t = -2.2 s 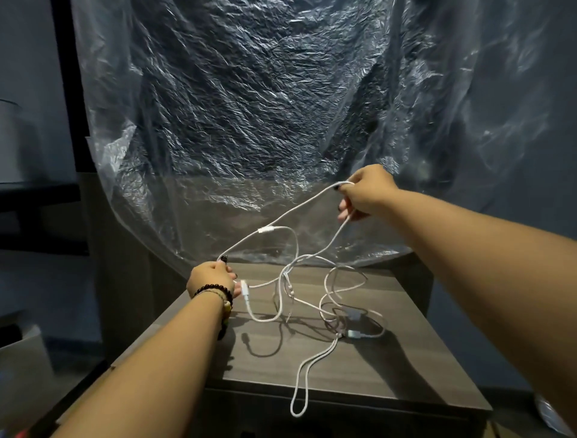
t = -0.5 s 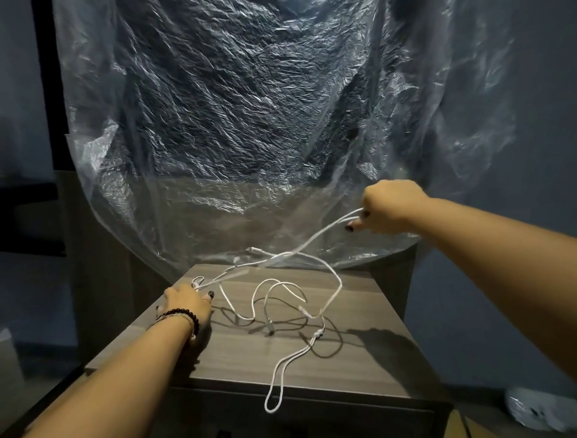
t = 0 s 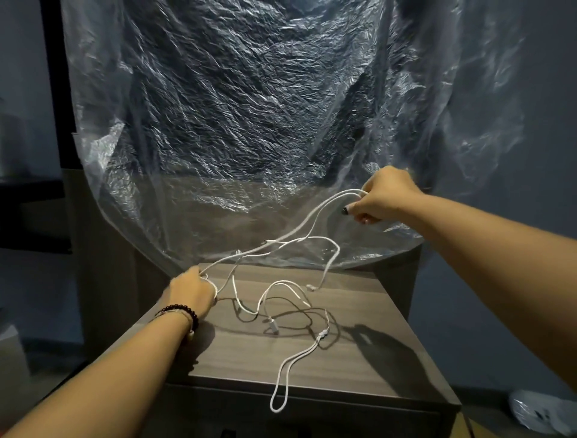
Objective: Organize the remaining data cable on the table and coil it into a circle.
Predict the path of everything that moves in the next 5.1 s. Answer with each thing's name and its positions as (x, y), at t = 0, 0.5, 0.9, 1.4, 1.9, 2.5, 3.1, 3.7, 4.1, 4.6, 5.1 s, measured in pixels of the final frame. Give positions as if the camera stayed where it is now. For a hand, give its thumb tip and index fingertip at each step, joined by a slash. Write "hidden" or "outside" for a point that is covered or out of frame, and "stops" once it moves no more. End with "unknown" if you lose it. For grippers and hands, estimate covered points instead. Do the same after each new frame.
white data cable: (311, 217) (315, 238) (344, 265) (386, 287) (382, 299) (391, 284) (369, 276) (352, 350) (351, 347) (336, 374) (324, 390)
tangled white data cable: (261, 294) (269, 291) (296, 289) (300, 292) (257, 277) (262, 280) (261, 287) stops
thin white knotted tie cord: (291, 360) (291, 360) (291, 360) (291, 360) (291, 360) (291, 360) (266, 346) (286, 322) (298, 309) stops
left hand: (202, 282)/(209, 278) (220, 297)/(268, 249) (302, 285)/(302, 265) (281, 267)/(285, 272) (231, 273)/(246, 273) (256, 274)/(252, 281) (260, 342)/(255, 341) (282, 241)/(284, 246) (290, 287)/(303, 287) (227, 403)/(247, 412) (218, 388)/(256, 401)
right hand: (345, 212)/(359, 216) (336, 241)/(343, 215) (314, 230)/(328, 203) (385, 232)/(404, 231) (391, 218)/(407, 226) (401, 171)/(409, 200) (328, 161)/(355, 169) (358, 349)/(367, 373) (362, 336)/(366, 360) (346, 386)/(359, 413) outside

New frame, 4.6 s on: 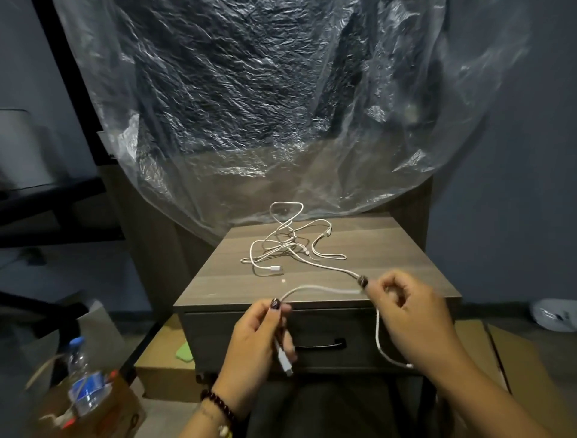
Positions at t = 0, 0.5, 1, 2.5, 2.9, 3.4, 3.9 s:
white data cable: (353, 278) (346, 289) (338, 306) (326, 360) (335, 362) (332, 354) (303, 321)
left hand: (277, 308)/(292, 313) (269, 300)/(297, 305) (289, 292)/(317, 294) (239, 298)/(252, 299) (290, 348)/(300, 372) (316, 366)/(332, 392) (264, 332)/(272, 339)
right hand: (360, 284)/(373, 301) (315, 341)/(310, 348) (317, 326)/(309, 343) (328, 361)/(326, 365) (320, 372)/(315, 368) (320, 360)/(329, 363) (326, 328)/(323, 350)

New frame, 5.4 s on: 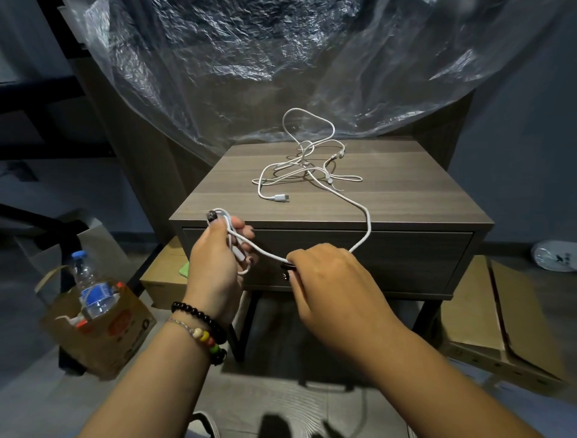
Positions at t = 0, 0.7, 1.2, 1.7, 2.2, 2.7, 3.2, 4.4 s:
white data cable: (279, 258) (262, 289) (269, 248) (252, 180) (296, 213) (258, 175) (288, 205) (283, 260)
tangled white data cable: (298, 163) (298, 163) (298, 163) (297, 120) (294, 137) (301, 124) (286, 179) (290, 178)
left hand: (221, 215)/(245, 220) (170, 208)/(190, 218) (207, 206)/(220, 229) (198, 197)/(216, 214) (208, 198)/(228, 216) (212, 217)/(226, 234) (202, 205)/(221, 218) (271, 193)/(292, 206)
right hand: (294, 282)/(297, 281) (302, 288)/(288, 282) (318, 177)/(321, 172) (276, 57)/(284, 59) (290, 69)/(294, 74) outside (297, 42)/(296, 61) (330, 264)/(326, 282)

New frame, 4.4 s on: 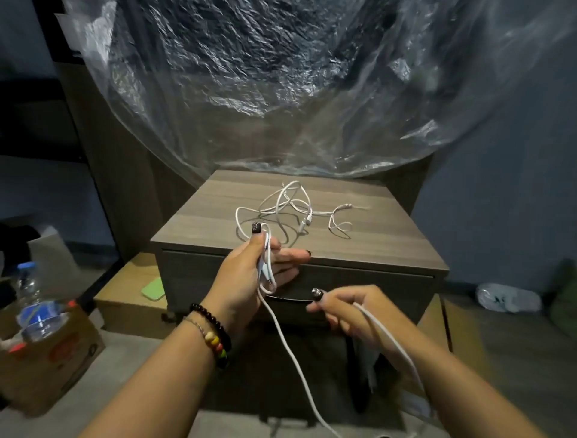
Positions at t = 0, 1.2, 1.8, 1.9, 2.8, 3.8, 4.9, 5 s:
white data cable: (270, 294) (262, 333) (275, 314) (278, 317) (289, 328) (247, 304) (244, 301) (250, 308)
left hand: (264, 228)/(283, 242) (265, 297)/(281, 324) (276, 292)/(271, 336) (280, 294)/(274, 340) (279, 309)/(293, 342) (238, 271)/(256, 275) (246, 263)/(264, 280) (258, 269)/(275, 290)
right hand: (314, 300)/(308, 317) (278, 319)/(268, 320) (327, 332)/(322, 350) (332, 336)/(331, 357) (304, 308)/(290, 314) (272, 334)/(261, 333) (307, 345)/(305, 349) (305, 340)/(305, 344)

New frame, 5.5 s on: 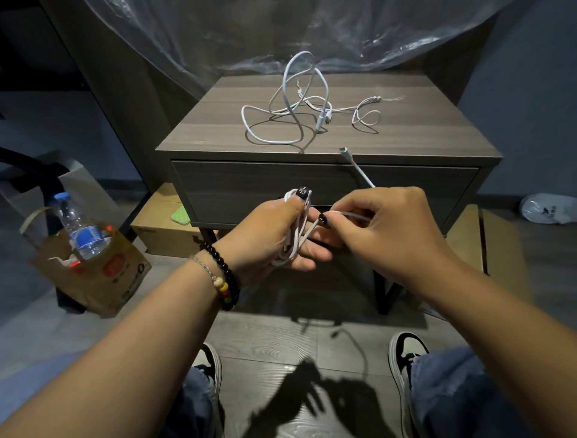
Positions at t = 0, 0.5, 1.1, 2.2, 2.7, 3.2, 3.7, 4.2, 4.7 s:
white data cable: (296, 228) (276, 182) (322, 224) (286, 203) (280, 194) (247, 185) (231, 186) (247, 194) (292, 222)
left hand: (305, 192)/(325, 218) (276, 154)/(300, 177) (324, 218)/(342, 242) (283, 168)/(303, 205) (279, 181)/(295, 194) (232, 159)/(261, 166) (218, 159)/(240, 159) (241, 153)/(274, 172) (290, 181)/(320, 215)
right hand: (328, 208)/(324, 212) (358, 184)/(364, 206) (364, 178)/(367, 197) (325, 230)/(303, 208) (301, 241)/(290, 219) (293, 250)/(284, 243) (274, 240)/(288, 253) (309, 220)/(313, 214) (315, 211)/(316, 203)

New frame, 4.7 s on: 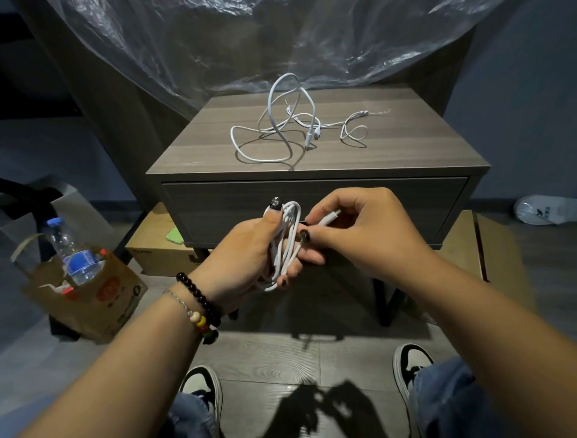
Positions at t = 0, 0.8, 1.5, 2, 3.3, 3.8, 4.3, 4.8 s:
white data cable: (284, 242) (300, 255) (301, 213) (285, 161) (344, 261) (342, 262) (303, 217) (279, 204)
thin white knotted tie cord: (353, 126) (353, 126) (353, 126) (352, 125) (344, 240) (333, 249) (304, 247) (290, 240)
left hand: (280, 200)/(312, 232) (291, 207)/(355, 223) (296, 199)/(304, 243) (277, 153)/(293, 190) (367, 276)/(320, 293) (350, 281)/(313, 292) (302, 210)/(283, 272) (270, 190)/(275, 251)
right hand: (306, 230)/(307, 222) (307, 242)/(294, 234) (313, 190)/(303, 186) (352, 128)/(355, 128) (321, 205)/(334, 229) (306, 213)/(314, 230) (295, 230)/(282, 227) (293, 237)/(290, 230)

